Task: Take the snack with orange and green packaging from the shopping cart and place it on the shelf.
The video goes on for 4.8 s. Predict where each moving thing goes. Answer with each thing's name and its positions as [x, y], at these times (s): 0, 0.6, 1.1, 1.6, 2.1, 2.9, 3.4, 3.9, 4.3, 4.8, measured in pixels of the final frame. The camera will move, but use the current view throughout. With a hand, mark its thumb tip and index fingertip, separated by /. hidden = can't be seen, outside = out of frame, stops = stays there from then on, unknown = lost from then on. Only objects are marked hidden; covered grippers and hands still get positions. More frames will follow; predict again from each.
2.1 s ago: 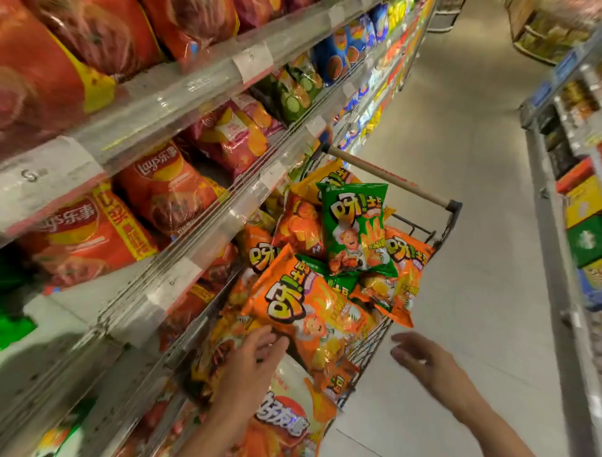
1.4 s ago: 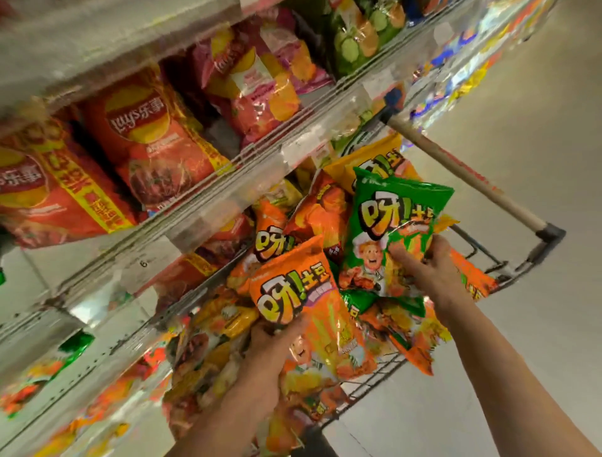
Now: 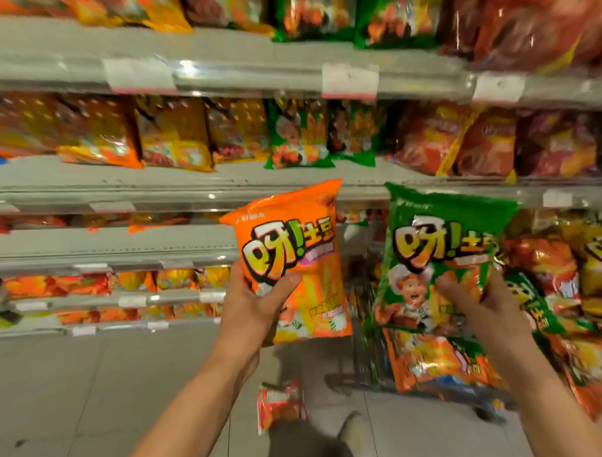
orange potato stick snack bag: [293, 264] [234, 230] [291, 186] [297, 185] [298, 187] [234, 178] [56, 158] [44, 139] [61, 141] [72, 149]
green potato stick snack bag: [442, 264] [356, 235] [386, 172] [368, 154] stops
left hand: [298, 274]/[270, 255] [244, 237]/[218, 219] [294, 195]/[268, 186] [299, 194]/[269, 187] [300, 195]/[270, 187] [239, 186]/[215, 179] [59, 149]/[55, 150] [44, 131]/[37, 131] [47, 125]/[45, 125] [76, 137]/[75, 148]
right hand: [437, 278]/[450, 254] [366, 238]/[370, 218] [392, 172]/[393, 164] [379, 139]/[377, 142] [381, 149]/[381, 151] [316, 169]/[316, 158] [142, 198]/[148, 172] [124, 209]/[137, 178] [123, 209]/[136, 178] [123, 214]/[138, 181]

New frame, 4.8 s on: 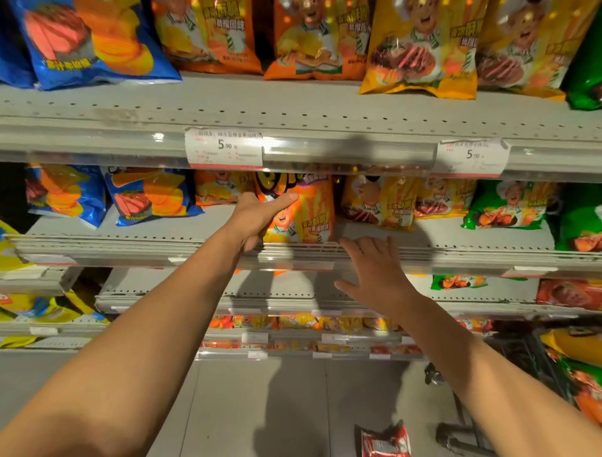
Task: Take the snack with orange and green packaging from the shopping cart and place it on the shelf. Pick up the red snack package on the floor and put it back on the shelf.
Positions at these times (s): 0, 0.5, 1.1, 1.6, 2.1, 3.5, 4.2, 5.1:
red and cream chip bag: [386, 443] [386, 443] [386, 443] [386, 443] outside outside outside outside
left hand: [298, 193]/[282, 200] [313, 212]/[268, 195] [423, 412]/[412, 380] outside outside outside outside outside
right hand: [334, 277]/[341, 237] [344, 281]/[348, 236] outside/[464, 438] outside/[405, 439] outside/[385, 454] outside outside outside

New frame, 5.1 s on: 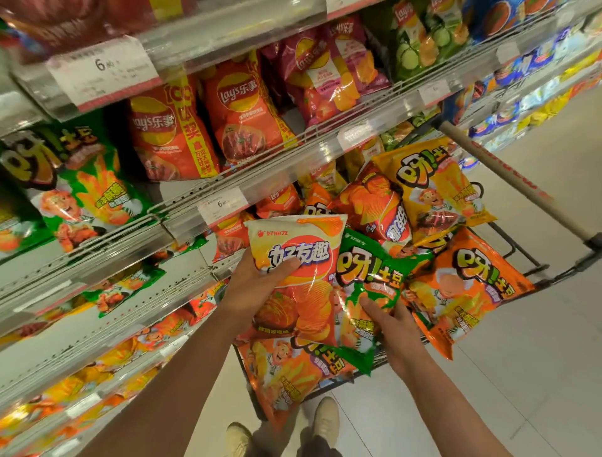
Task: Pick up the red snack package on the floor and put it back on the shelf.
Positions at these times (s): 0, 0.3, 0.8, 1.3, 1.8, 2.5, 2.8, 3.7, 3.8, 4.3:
red and cream chip bag: [293, 278] [266, 292] [12, 430] outside outside outside outside outside outside outside
green potato stick snack bag: [367, 297] [367, 292] [227, 333] [66, 351] outside outside outside stops
left hand: [299, 259]/[281, 239] [270, 270]/[257, 248] [45, 381]/[51, 351] outside outside outside outside outside outside outside
right hand: [361, 300]/[368, 289] [370, 295]/[372, 286] [222, 349]/[234, 330] [44, 358]/[59, 333] outside outside outside outside outside outside

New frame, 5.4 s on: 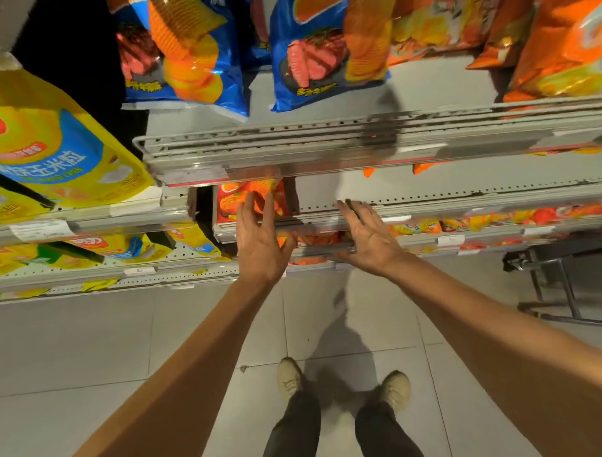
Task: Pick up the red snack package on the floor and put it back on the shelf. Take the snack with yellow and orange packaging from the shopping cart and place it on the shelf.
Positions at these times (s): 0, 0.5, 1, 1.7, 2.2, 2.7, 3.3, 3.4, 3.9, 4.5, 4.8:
yellow potato stick snack bag: hidden hidden outside outside outside outside outside outside outside outside [566, 336]
orange potato stick snack bag: hidden outside outside outside outside outside outside outside outside outside [586, 260]
left hand: [294, 233]/[269, 194] outside outside outside outside outside outside outside outside outside outside/[507, 308]
right hand: [332, 251]/[341, 198] outside outside outside outside outside outside outside outside outside outside/[584, 241]

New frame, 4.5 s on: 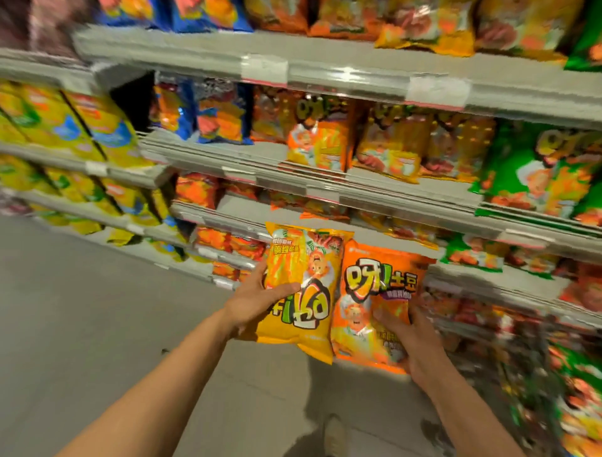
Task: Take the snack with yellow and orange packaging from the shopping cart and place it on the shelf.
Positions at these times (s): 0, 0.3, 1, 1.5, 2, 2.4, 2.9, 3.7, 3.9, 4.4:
yellow potato stick snack bag: [301, 287] [244, 262] [210, 229] [209, 227] [239, 233] [297, 250] [360, 269] [366, 243] [377, 233] [373, 231]
orange potato stick snack bag: [378, 306] [317, 263] [290, 214] [289, 216] [294, 213] [289, 211] stops
left hand: [298, 285]/[284, 261] [248, 259]/[233, 245] [207, 229]/[207, 221] [206, 225]/[208, 217] [241, 233]/[239, 225] [299, 254]/[296, 234] [357, 275]/[367, 243] [363, 230]/[350, 223] [374, 213]/[370, 211] [366, 232]/[364, 224]
right hand: [369, 306]/[378, 287] [312, 263]/[315, 249] [291, 205]/[293, 208] [291, 205]/[301, 207] [307, 214]/[314, 216] [334, 234]/[343, 225] [372, 264]/[374, 251] [379, 248]/[381, 244] [387, 231]/[391, 226] [381, 230]/[385, 227]

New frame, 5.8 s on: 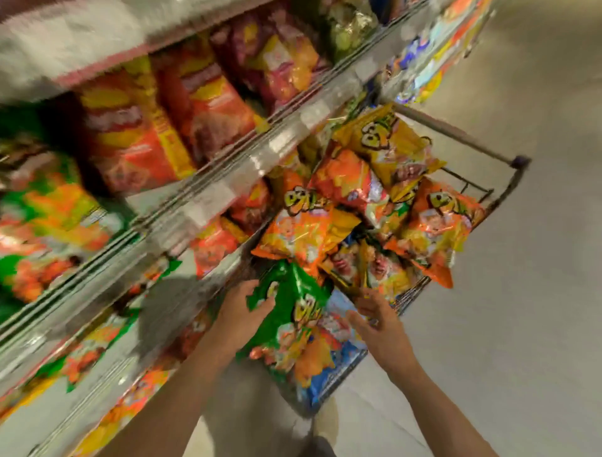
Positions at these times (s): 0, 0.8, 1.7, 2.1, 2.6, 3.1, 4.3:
yellow potato stick snack bag: [388, 149] [400, 137] [412, 122] [403, 150] [245, 296] outside hidden
orange potato stick snack bag: [437, 229] [433, 216] [445, 217] [472, 220] [361, 275] outside outside
left hand: [276, 296]/[262, 279] [382, 126]/[356, 131] [399, 119]/[374, 122] [374, 141]/[359, 135] [222, 273]/[218, 254] outside outside
right hand: [351, 308]/[360, 287] [442, 225]/[455, 234] [445, 225]/[462, 230] [465, 234]/[477, 222] [364, 291]/[370, 256] outside outside

